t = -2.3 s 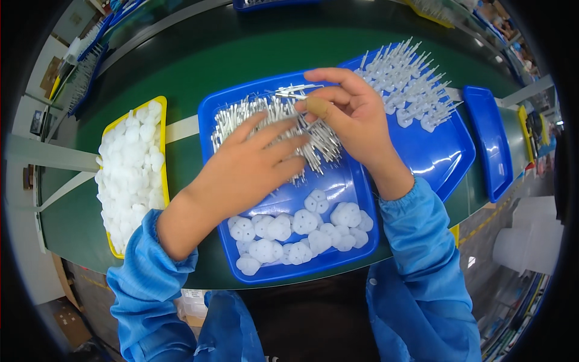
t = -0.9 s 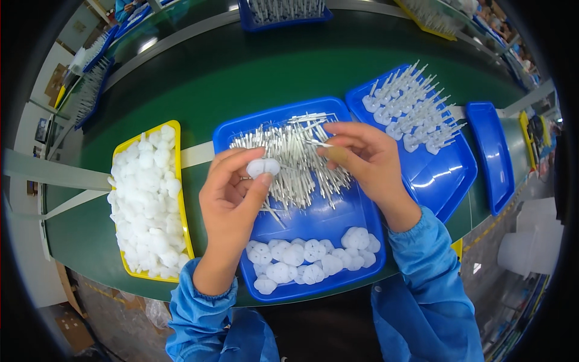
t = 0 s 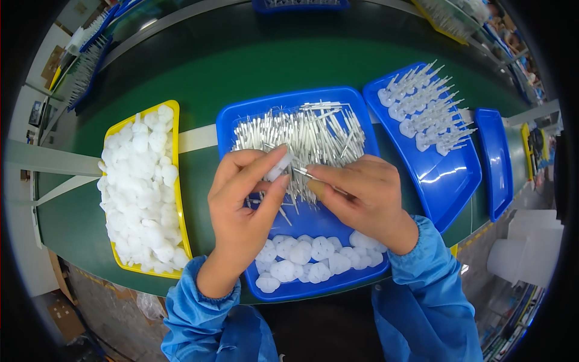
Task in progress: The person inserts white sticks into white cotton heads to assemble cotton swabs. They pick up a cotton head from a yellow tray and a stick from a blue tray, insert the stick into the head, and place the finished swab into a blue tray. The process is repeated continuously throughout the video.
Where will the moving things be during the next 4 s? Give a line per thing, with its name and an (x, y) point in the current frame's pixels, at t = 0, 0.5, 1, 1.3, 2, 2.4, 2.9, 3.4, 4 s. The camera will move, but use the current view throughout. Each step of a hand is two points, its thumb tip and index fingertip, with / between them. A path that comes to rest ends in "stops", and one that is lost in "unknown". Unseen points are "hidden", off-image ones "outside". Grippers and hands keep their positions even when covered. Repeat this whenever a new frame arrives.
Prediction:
white plastic disc head: (279, 167) (295, 177) (296, 182) (294, 178) (294, 179) (300, 197) (273, 165) (282, 168) (276, 165)
thin white stick: (318, 181) (328, 185) (311, 178) (314, 183) (305, 211) (299, 226) (291, 203) (298, 205) (298, 204)
thin white stick: hidden hidden hidden hidden hidden hidden (323, 111) (328, 179) (315, 178)
left hand: (283, 181)/(285, 149) (291, 191)/(300, 158) (296, 198)/(300, 162) (301, 197)/(290, 160) (299, 197)/(290, 159) (305, 214)/(297, 178) (278, 173)/(276, 147) (283, 176)/(284, 152) (279, 174)/(278, 146)
right hand: (313, 187)/(312, 172) (310, 191)/(314, 186) (316, 188)/(314, 178) (320, 185)/(315, 162) (328, 199)/(305, 186) (358, 134)/(354, 121) (341, 119)/(338, 118) (326, 183)/(333, 174) (309, 187)/(303, 167)

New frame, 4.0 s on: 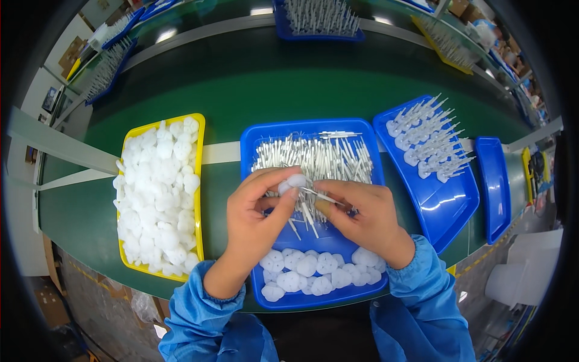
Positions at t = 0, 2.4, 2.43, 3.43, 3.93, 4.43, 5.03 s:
white plastic disc head: (292, 184) (303, 195) (301, 194) (290, 185) (292, 172) (296, 182) (301, 187)
thin white stick: (309, 220) hidden hidden (293, 224) hidden hidden (308, 217)
thin white stick: (326, 198) (328, 204) (325, 203) (302, 221) hidden hidden (318, 218)
thin white stick: hidden hidden hidden hidden hidden (324, 162) (335, 193)
left hand: (294, 193)/(296, 167) (308, 209)/(302, 178) (307, 209)/(301, 177) (292, 195)/(294, 174) (286, 198)/(293, 153) (294, 202)/(298, 159) (294, 202)/(297, 168)
right hand: (320, 206)/(316, 188) (322, 204)/(321, 185) (324, 204)/(320, 184) (357, 206)/(353, 198) (324, 163)/(334, 163) (330, 173)/(340, 172) (325, 197)/(325, 184)

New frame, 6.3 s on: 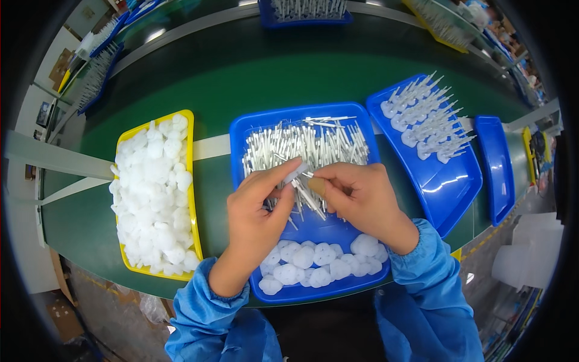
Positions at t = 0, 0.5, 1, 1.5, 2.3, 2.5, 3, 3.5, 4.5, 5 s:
white plastic disc head: (293, 174) (294, 180) (293, 181) (291, 181) (308, 191) (296, 184) (294, 180) (299, 188) (312, 225) (310, 229)
thin white stick: (312, 205) (318, 206) (316, 204) (312, 208) (304, 214) (302, 216) hidden hidden hidden hidden
thin white stick: (326, 182) (309, 177) (305, 177) (308, 189) (312, 208) (313, 213) hidden hidden hidden hidden
thin white stick: hidden hidden hidden hidden hidden hidden (342, 133) (317, 199) (324, 225) hidden
left hand: (290, 188)/(297, 160) (288, 198)/(295, 169) (290, 196)/(292, 168) (301, 198)/(291, 162) (309, 208)/(312, 170) (296, 194)/(302, 168) (283, 185)/(302, 162) (295, 201)/(308, 169) (295, 226)/(311, 212) (298, 227)/(302, 218)
right hand: (314, 186)/(315, 180) (317, 188)/(315, 178) (309, 187)/(312, 177) (329, 193)/(309, 175) (343, 203)/(325, 193) (350, 170)/(343, 160) (344, 141)/(337, 132) (323, 196)/(317, 186) (326, 231)/(326, 224) (329, 234)/(325, 229)

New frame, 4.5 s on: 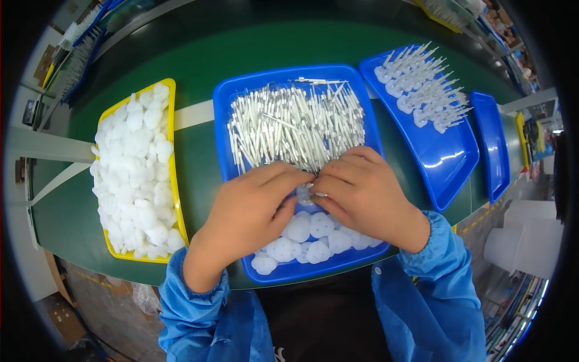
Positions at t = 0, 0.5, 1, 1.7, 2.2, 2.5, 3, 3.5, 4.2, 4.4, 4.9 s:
white plastic disc head: (306, 194) (304, 198) (431, 136) stops
left hand: (287, 196)/(305, 179) (290, 197)/(295, 186) (282, 201)/(289, 194) (382, 135)/(389, 108) (383, 125)/(390, 109) (373, 114)/(378, 99) (376, 115)/(383, 99) (375, 107)/(383, 95) (392, 145)/(404, 132) (395, 145)/(408, 132) (395, 141)/(411, 131)
right hand: (321, 201)/(321, 192) (324, 205)/(320, 199) (436, 154)/(438, 150) (424, 159)/(427, 148) (423, 167)/(426, 155) (436, 158)/(442, 151) (437, 151)/(443, 146) (444, 145)/(448, 135) (424, 166)/(426, 149) stops

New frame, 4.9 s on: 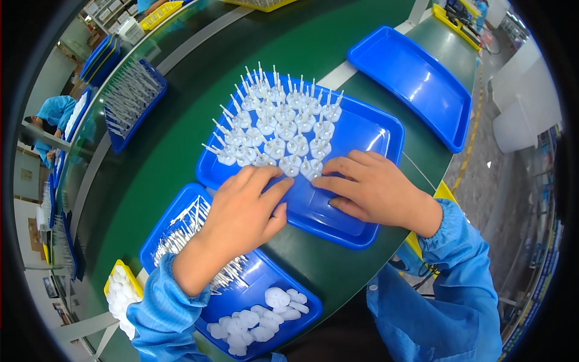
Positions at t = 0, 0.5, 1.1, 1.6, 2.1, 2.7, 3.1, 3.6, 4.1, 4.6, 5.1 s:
white plastic disc head: hidden hidden hidden hidden hidden (246, 312) (179, 263) (182, 271) (181, 275) (187, 274) (199, 276)
thin white stick: hidden hidden hidden hidden hidden (187, 209) (199, 247) (204, 275) (201, 273) stops
left hand: (279, 206)/(290, 182) (283, 200)/(290, 175) (284, 197)/(293, 171) (283, 203)/(292, 177) (196, 315)/(186, 296) (248, 317)/(242, 303) (184, 269)/(174, 261) (188, 276)/(170, 260) (190, 281)/(173, 265) (193, 280)/(179, 266) (204, 281)/(188, 266)
right hand: (336, 202)/(320, 183) (333, 201)/(317, 182) (332, 197)/(317, 179) (342, 165)/(342, 154) (366, 225)/(371, 224) (212, 209)/(208, 208) (198, 254)/(187, 246) (210, 278)/(189, 276) (211, 277)/(195, 272) (208, 276)/(195, 270) (207, 274)/(204, 269)

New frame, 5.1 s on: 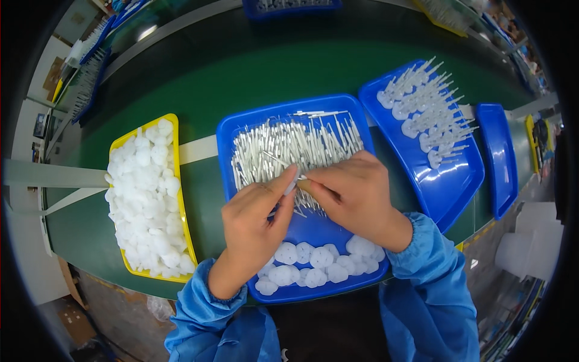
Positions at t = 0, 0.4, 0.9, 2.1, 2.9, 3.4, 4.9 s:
white plastic disc head: (291, 184) (289, 186) (290, 188) (252, 180) (286, 194) (278, 189) (297, 186)
thin white stick: (303, 178) (299, 179) hidden (245, 212) (288, 222) (271, 221) (311, 204)
thin white stick: hidden hidden hidden (276, 161) (306, 193) (303, 197) (306, 183)
left hand: (286, 192)/(292, 165) (290, 198)/(290, 168) (298, 204)/(288, 164) (241, 176)/(242, 152) (286, 194)/(291, 180) (278, 187)/(283, 171) (290, 198)/(296, 172)
right hand: (307, 186)/(310, 179) (304, 187)/(306, 180) (320, 204)/(301, 185) (291, 168)/(297, 161) (312, 202)/(305, 189) (310, 202)/(303, 189) (312, 192)/(313, 187)

